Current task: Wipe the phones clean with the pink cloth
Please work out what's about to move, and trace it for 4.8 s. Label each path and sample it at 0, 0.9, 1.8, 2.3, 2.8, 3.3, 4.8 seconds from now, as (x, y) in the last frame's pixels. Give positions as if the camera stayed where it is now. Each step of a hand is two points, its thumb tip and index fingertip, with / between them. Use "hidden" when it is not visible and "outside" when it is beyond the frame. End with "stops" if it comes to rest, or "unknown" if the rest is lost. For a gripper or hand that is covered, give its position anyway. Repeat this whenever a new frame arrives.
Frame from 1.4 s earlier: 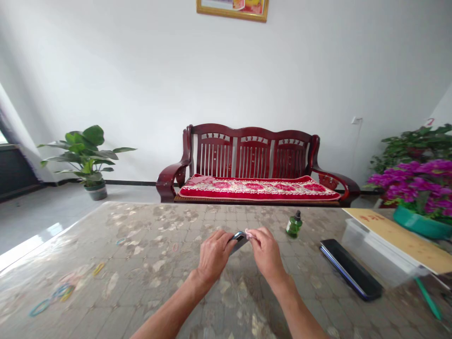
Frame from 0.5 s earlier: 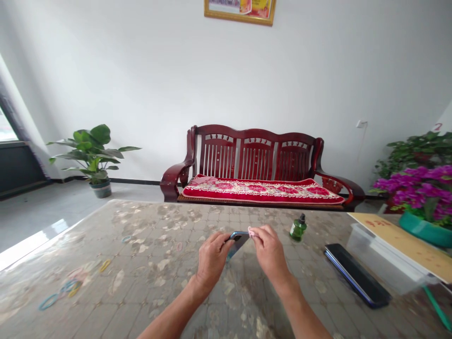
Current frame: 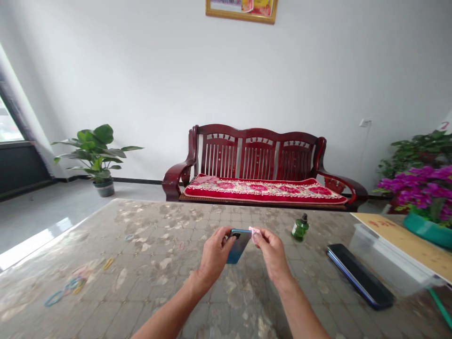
blue gradient smartphone: (237, 245) (230, 248) (234, 263) (236, 264) (238, 262) (238, 262) (248, 261)
small pink cloth: (254, 233) (241, 241) (232, 254) (245, 252) (257, 251) (257, 252) (252, 250)
left hand: (232, 237)/(234, 233) (226, 237)/(226, 240) (217, 262)/(224, 261) (221, 259)/(224, 260) (220, 259)/(223, 260) (219, 260)/(222, 260) (244, 253)/(245, 259)
right hand: (253, 231)/(250, 229) (241, 237)/(238, 239) (235, 254)/(229, 260) (248, 253)/(243, 259) (261, 251)/(255, 255) (261, 252)/(254, 253) (257, 253)/(250, 256)

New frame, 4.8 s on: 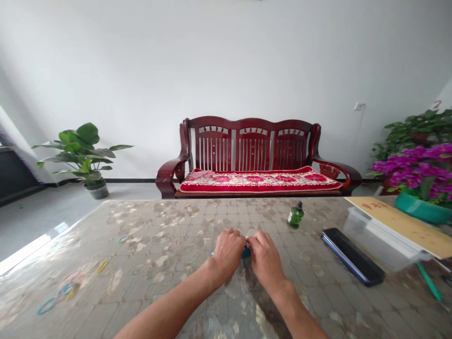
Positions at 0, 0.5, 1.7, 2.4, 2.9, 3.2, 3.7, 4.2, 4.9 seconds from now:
blue gradient smartphone: (244, 251) (244, 245) (220, 250) (217, 252) (225, 245) (228, 245) (217, 247) (214, 249) (219, 250)
small pink cloth: (247, 241) (259, 232) (229, 231) (219, 235) (238, 233) (239, 233) (227, 240) (220, 240) (244, 247)
left hand: (240, 245)/(242, 250) (238, 241)/(241, 243) (212, 242)/(213, 245) (211, 242)/(211, 246) (214, 238)/(215, 240) (216, 240)/(220, 232) (204, 239)/(206, 240) (201, 242)/(206, 244) (201, 251)/(193, 262)
right hand: (253, 243)/(246, 247) (260, 232)/(255, 230) (233, 234)/(225, 232) (225, 238)/(217, 235) (238, 232)/(233, 230) (240, 232)/(234, 229) (230, 241)/(224, 238) (224, 242)/(217, 238) (245, 245)/(240, 247)

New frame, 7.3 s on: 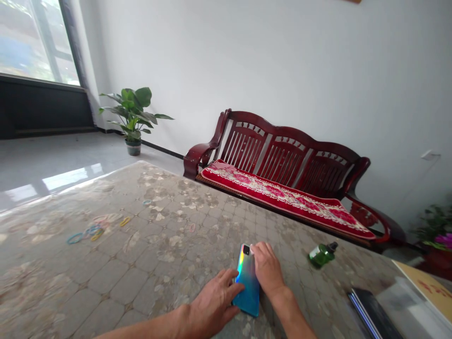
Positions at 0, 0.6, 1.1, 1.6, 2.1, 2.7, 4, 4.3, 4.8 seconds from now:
small pink cloth: (252, 250) (251, 252) (254, 250) (245, 254) (243, 243) (242, 252) (250, 269) (252, 256) (249, 259)
left hand: (235, 309)/(245, 295) (235, 310)/(243, 297) (235, 309)/(241, 299) (236, 306)/(240, 297) (237, 307)/(240, 297) (238, 308)/(239, 300) stops
right hand: (257, 253)/(249, 254) (256, 255)/(248, 256) (260, 252)/(250, 252) (250, 259)/(240, 260) (250, 244)/(242, 249) (248, 254)/(237, 255) (257, 269)/(247, 273) (258, 257)/(247, 259) (256, 262)/(244, 261)

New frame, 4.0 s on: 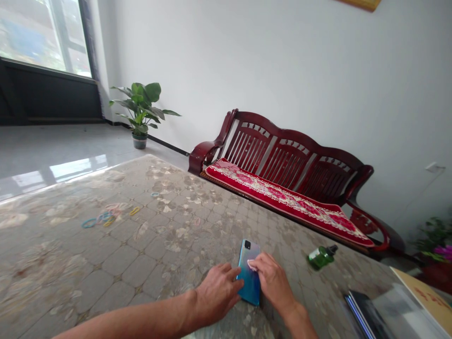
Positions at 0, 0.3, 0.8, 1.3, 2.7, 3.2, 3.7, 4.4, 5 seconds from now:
small pink cloth: (251, 265) (254, 253) (251, 255) (246, 255) (249, 260) (255, 253) (255, 255) (249, 264) (243, 266)
right hand: (259, 266)/(248, 269) (260, 255)/(249, 255) (258, 259)/(246, 258) (253, 258)/(242, 256) (257, 263)/(246, 263) (261, 256)/(251, 257) (261, 258)/(251, 259) (256, 266)/(246, 268) (250, 265)/(241, 269)

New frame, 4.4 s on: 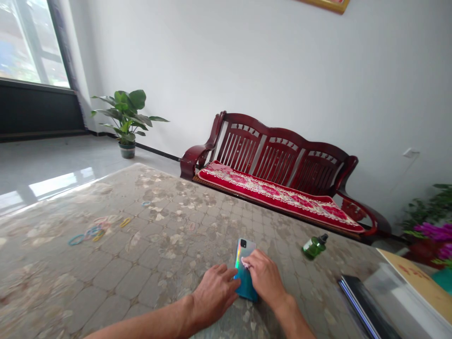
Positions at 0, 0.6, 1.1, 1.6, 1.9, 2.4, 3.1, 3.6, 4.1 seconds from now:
small pink cloth: (246, 262) (240, 265) (239, 266) (241, 266) (246, 253) (248, 251) (246, 256) stops
left hand: (237, 298)/(237, 291) (236, 295)/(234, 293) (236, 295)/(234, 293) (235, 291)/(234, 290) (239, 288)/(235, 289) (240, 282)/(238, 283) stops
right hand: (253, 263)/(242, 266) (246, 263)/(238, 268) (245, 265)/(237, 271) (248, 264)/(240, 269) (252, 255)/(243, 258) (254, 253)/(245, 254) (251, 258)/(241, 258) stops

